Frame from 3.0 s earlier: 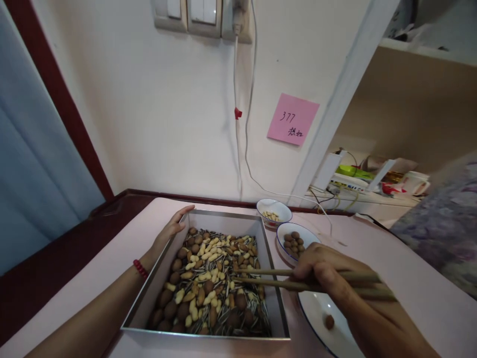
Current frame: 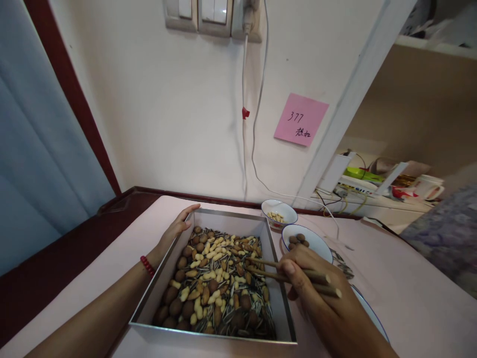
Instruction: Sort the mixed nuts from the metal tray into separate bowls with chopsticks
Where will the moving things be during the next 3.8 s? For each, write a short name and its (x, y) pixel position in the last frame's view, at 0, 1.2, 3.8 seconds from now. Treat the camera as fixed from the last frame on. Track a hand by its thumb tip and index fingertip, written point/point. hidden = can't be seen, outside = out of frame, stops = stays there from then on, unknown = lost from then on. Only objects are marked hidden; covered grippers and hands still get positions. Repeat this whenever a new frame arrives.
pair of wooden chopsticks: (291, 274) (275, 269) (360, 277)
right hand: (284, 259)/(291, 291) (278, 263)/(282, 289) (364, 269)/(335, 266)

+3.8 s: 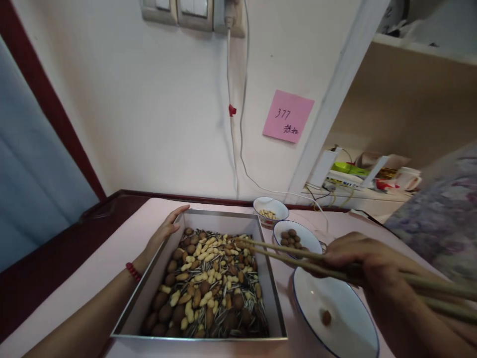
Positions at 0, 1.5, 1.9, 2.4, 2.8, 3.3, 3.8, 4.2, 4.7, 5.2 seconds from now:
pair of wooden chopsticks: (343, 268) (358, 270) (277, 274) (265, 280) (275, 278) (389, 242) (340, 266) (291, 290) (299, 282) (399, 250)
right hand: (346, 260)/(320, 259) (365, 258)/(338, 255) (276, 266)/(269, 288) (263, 271)/(264, 298) (278, 266)/(271, 289) (381, 226)/(372, 238) unknown

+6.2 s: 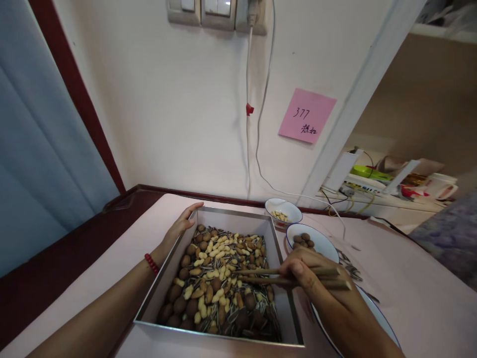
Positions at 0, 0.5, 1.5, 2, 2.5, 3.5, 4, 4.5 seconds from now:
pair of wooden chopsticks: (291, 277) (295, 279) hidden hidden (294, 308) (310, 288) (333, 291) (315, 293)

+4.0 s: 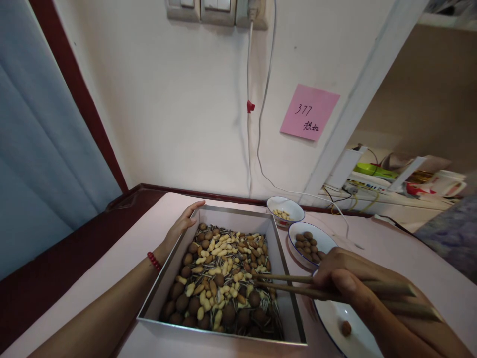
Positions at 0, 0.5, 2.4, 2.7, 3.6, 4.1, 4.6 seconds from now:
pair of wooden chopsticks: (337, 289) (318, 292) hidden (319, 286) hidden hidden (345, 290)
right hand: (332, 274)/(328, 303) (315, 272)/(326, 317) unknown

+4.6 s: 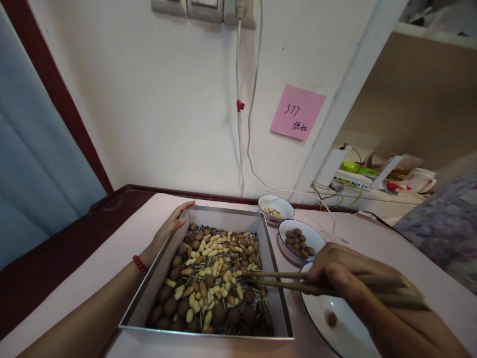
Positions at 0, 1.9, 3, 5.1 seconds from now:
pair of wooden chopsticks: (328, 284) (311, 285) hidden (245, 293)
right hand: (319, 268)/(312, 291) (295, 267)/(307, 299) unknown

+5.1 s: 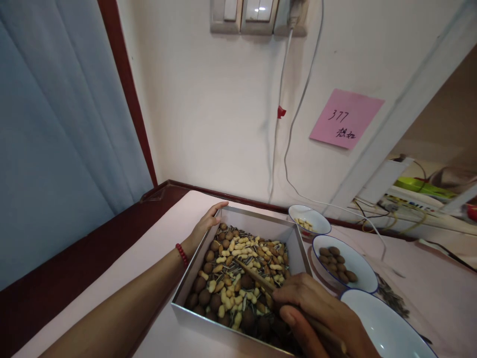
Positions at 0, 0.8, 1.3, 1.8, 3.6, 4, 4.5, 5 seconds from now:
pair of wooden chopsticks: (285, 300) hidden hidden hidden outside (374, 306) (304, 290) (321, 294)

